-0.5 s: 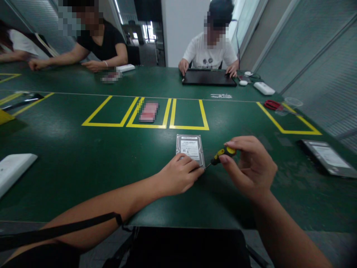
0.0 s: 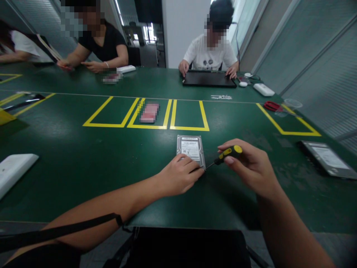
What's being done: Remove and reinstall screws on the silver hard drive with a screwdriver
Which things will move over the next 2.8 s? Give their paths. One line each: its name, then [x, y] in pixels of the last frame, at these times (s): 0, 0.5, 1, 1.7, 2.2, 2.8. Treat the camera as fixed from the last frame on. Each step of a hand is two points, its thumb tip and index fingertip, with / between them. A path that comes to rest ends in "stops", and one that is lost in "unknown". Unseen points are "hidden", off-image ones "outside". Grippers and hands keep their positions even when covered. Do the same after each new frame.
black and yellow screwdriver: [224, 156] [219, 149] [211, 142] [209, 145] [207, 141] [207, 141]
silver hard drive: [191, 152] [191, 152] [190, 153] [191, 153] [188, 159] [182, 161]
left hand: [195, 178]/[204, 170] [193, 178]/[202, 172] [194, 173]/[198, 166] [172, 147]/[179, 128] [167, 138]/[174, 133] [171, 142]/[176, 139]
right hand: [225, 157]/[220, 150] [219, 151]/[214, 143] [222, 151]/[210, 147] [218, 149]/[206, 143] [197, 160]/[201, 142] [178, 184]/[179, 145]

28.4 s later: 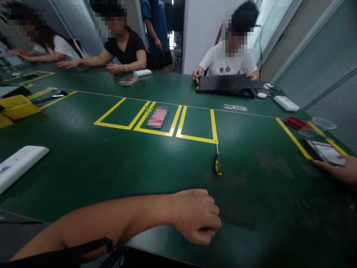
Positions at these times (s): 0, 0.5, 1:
silver hard drive: hidden [290, 138] [189, 164]
left hand: [211, 236]/[208, 230] [211, 238]/[210, 232] [197, 209]/[201, 198]

